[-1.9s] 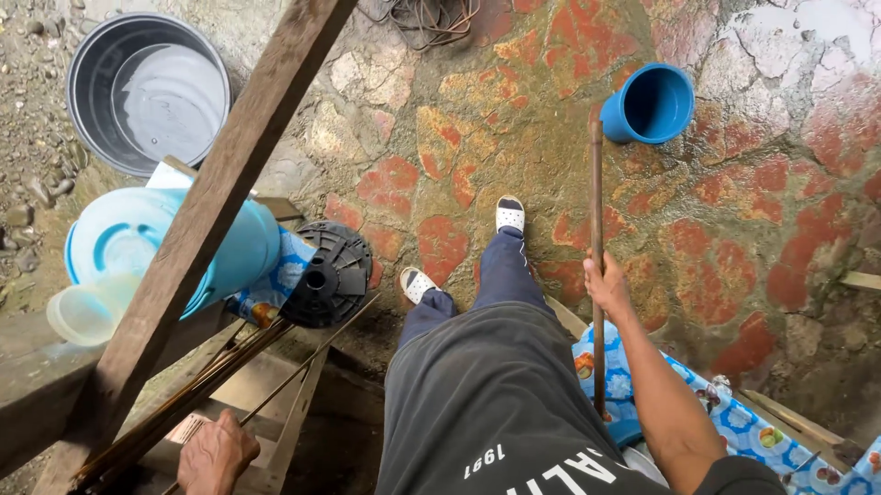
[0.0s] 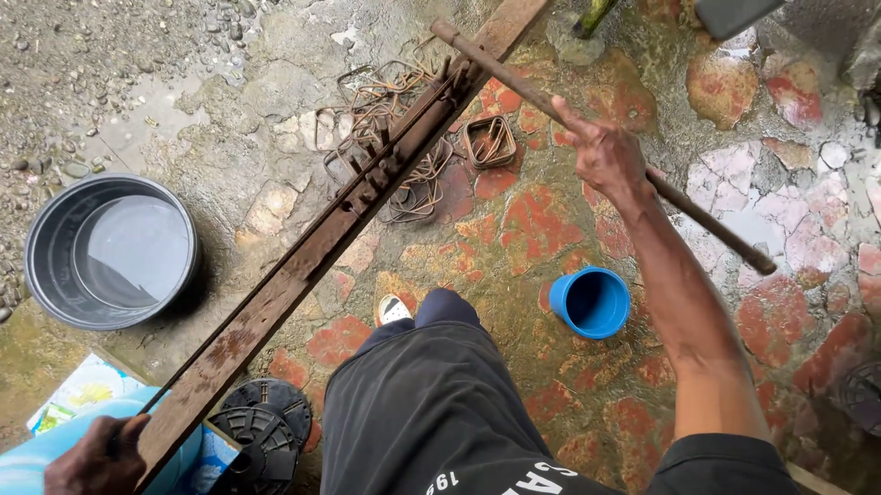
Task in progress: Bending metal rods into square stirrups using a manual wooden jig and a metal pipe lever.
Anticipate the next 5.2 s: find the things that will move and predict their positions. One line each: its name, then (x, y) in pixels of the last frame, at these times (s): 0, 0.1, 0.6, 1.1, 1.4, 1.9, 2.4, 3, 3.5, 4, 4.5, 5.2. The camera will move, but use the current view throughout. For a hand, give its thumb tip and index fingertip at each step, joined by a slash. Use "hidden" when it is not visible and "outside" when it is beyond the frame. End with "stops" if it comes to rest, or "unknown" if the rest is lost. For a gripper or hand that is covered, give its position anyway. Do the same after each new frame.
rusty metal pipe lever: (603, 146) (598, 141) (564, 90) (549, 69) (544, 59) outside outside outside outside outside outside outside
thin rusty metal rod: (292, 250) (295, 248) (312, 252) (338, 222) (344, 225) (343, 214) (370, 172) (384, 152) (379, 160) (379, 165) (378, 160) (388, 157)
left hand: (137, 409)/(129, 438) (151, 404)/(139, 427) (208, 364)/(188, 341) (430, 130)/(420, 121) (425, 117)/(426, 125) (423, 125)/(419, 123) (409, 134)/(418, 126) (403, 126)/(415, 128) (410, 132)/(416, 132) (413, 130)/(417, 131) (408, 127)/(417, 128) (414, 122)/(420, 130)
right hand: (574, 129)/(559, 93) (569, 134)/(558, 97) (613, 137)/(597, 94) (602, 78)/(585, 50) (605, 67)/(592, 51) outside outside outside outside outside outside outside

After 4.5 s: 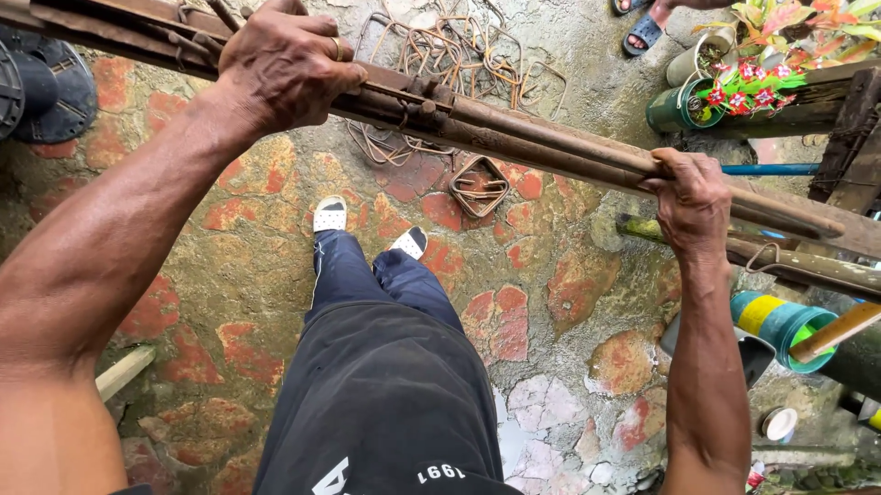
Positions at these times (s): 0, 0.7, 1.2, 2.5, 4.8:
rusty metal pipe lever: (650, 166) (638, 162) (639, 162) (610, 160) hidden
thin rusty metal rod: (255, 48) (274, 62) (317, 73) (374, 73) outside
left hand: (333, 73)/(337, 85) (346, 78)/(340, 91) (342, 86)/(344, 93) (339, 76)/(341, 77) (114, 29)/outside
right hand: (653, 174)/(656, 155) (649, 167)/(646, 151) (698, 215)/(776, 177) (735, 236)/(764, 260) unknown

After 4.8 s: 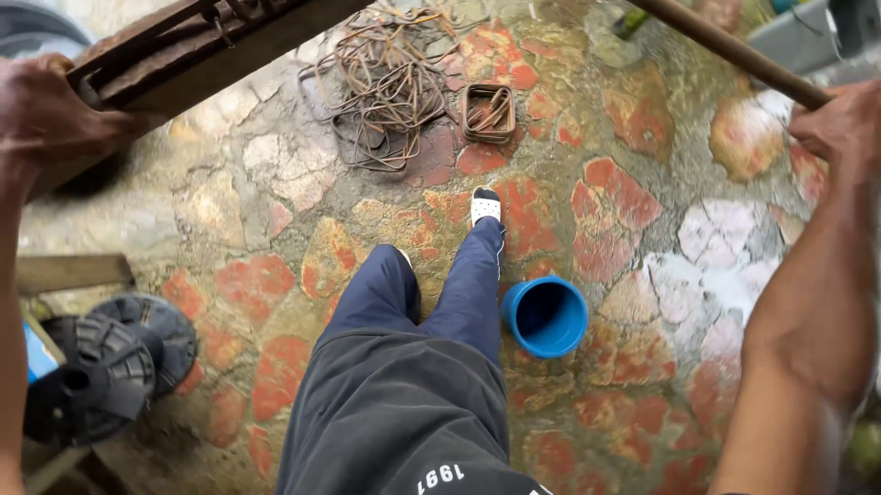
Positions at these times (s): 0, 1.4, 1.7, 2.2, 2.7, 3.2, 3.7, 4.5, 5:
rusty metal pipe lever: hidden (541, 134) (545, 146) (559, 145) (549, 155) (505, 153) (386, 163) (345, 155) (376, 116)
thin rusty metal rod: (151, 48) (175, 51) (167, 58) (164, 40) (175, 35) (179, 43) (147, 55) (145, 55) (137, 58)
left hand: (161, 117)/(81, 98) (176, 113)/(94, 92) (178, 110)/(100, 95) (191, 109)/(103, 96) (182, 116)/(93, 95) (175, 122)/(90, 106) (176, 102)/(91, 93) (182, 116)/(85, 65) outside

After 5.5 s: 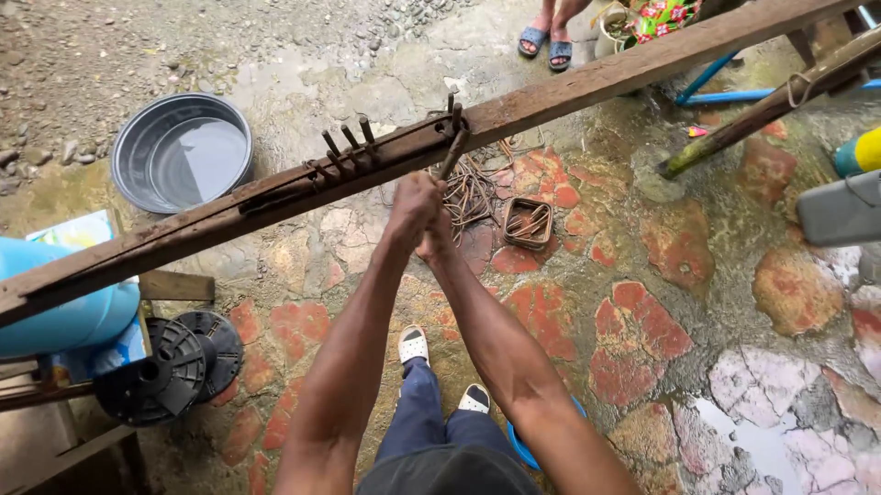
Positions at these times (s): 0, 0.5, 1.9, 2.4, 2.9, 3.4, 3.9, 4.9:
rusty metal pipe lever: (436, 190) (403, 221) (326, 335) (329, 312) (344, 278) (388, 264) (521, 262) (578, 284)
thin rusty metal rod: (255, 197) (255, 197) (255, 197) (255, 197) (255, 197) (255, 197) (255, 197) (249, 302)
left hand: (433, 178)/(438, 191) (412, 200)/(410, 191) (324, 386)/(318, 376) (315, 359)/(303, 379) (325, 334)/(305, 356) (350, 324)/(335, 339) (331, 217)/(327, 209) (94, 298)/(125, 308)
right hand: (447, 206)/(411, 222) (441, 211)/(405, 222) (445, 223)/(454, 232) (700, 202)/(700, 220) (463, 249)/(480, 231) (457, 227)/(454, 244) (502, 248)/(495, 266) (565, 284)/(557, 266)

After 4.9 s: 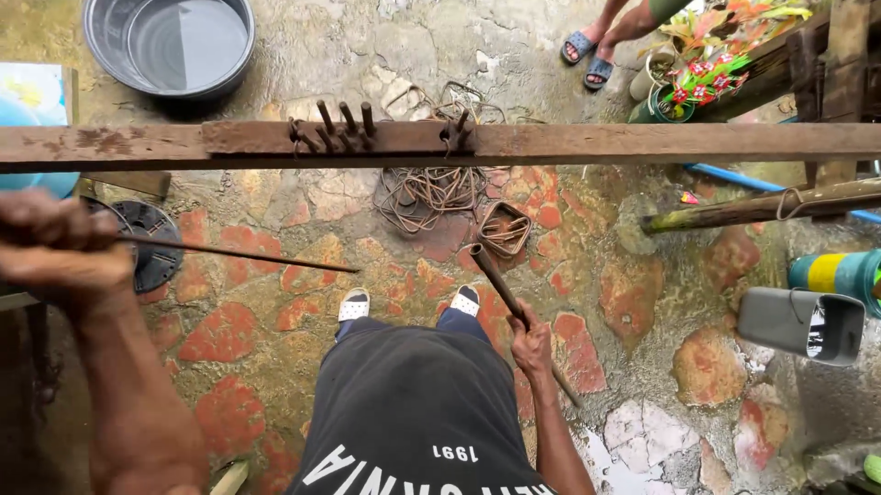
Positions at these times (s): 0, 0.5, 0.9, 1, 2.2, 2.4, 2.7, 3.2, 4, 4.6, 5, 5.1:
rusty metal pipe lever: (526, 323) (496, 297) (502, 308) (497, 309) (591, 282) (636, 203) (655, 138) (629, 141) (630, 142) (625, 151) stops
thin rusty metal rod: (193, 249) (206, 270) (214, 285) (216, 288) (401, 228) (397, 143) (410, 123) (410, 140) (408, 141) (399, 143) (390, 138) (389, 138)
right hand: (515, 319)/(513, 298) (484, 297)/(482, 285) (478, 310)/(470, 299) (476, 312)/(465, 301) (552, 270)/(553, 265) (594, 195)/(597, 181) (594, 142)/(594, 128) (574, 148)/(572, 135) (631, 159)/(662, 112) (773, 160)/(781, 148) (768, 171)/(780, 168) (769, 170)/(777, 165)

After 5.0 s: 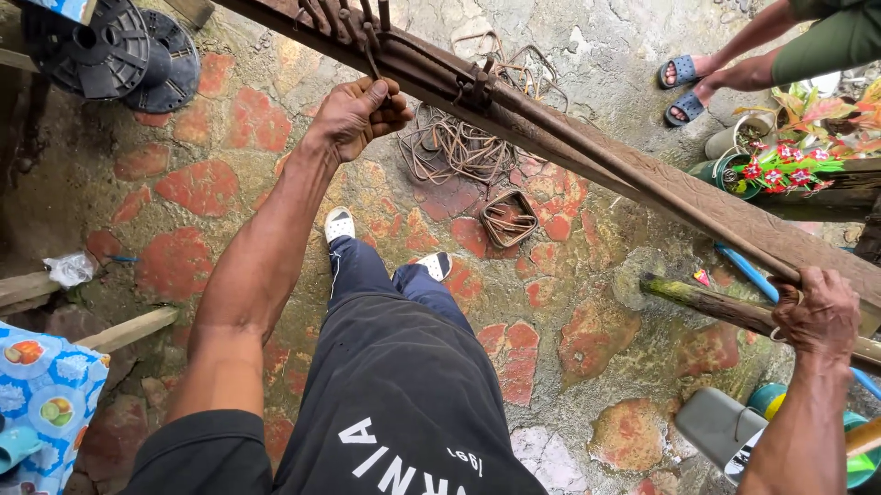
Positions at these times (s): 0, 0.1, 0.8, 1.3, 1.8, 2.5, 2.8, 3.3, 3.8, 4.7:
rusty metal pipe lever: (650, 186) (650, 185) (658, 188) (651, 185) (657, 186) (645, 182) (638, 193) (602, 254) (465, 286) (424, 231)
thin rusty metal rod: (413, 51) (412, 51) (416, 56) (416, 53) (413, 51) (415, 46) (424, 54) (439, 58) (477, 74) (442, 62)
left hand: (387, 82)/(396, 89) (387, 84)/(395, 91) (387, 86)/(396, 94) (388, 86)/(396, 93) (386, 85)/(394, 92) (356, 92)/outside (369, 94)/(385, 39) (377, 97)/(389, 48) (484, 62)/(494, 58) (374, 97)/(396, 36)
right hand: (780, 277)/(793, 279) (781, 277)/(792, 275) (769, 272)/(799, 272) (777, 277)/(791, 271) (781, 285)/(795, 274) (744, 266)/(768, 281) (747, 289)/(753, 301) (645, 393)/(645, 403) (375, 408)/(366, 429) (338, 341)/(328, 335)

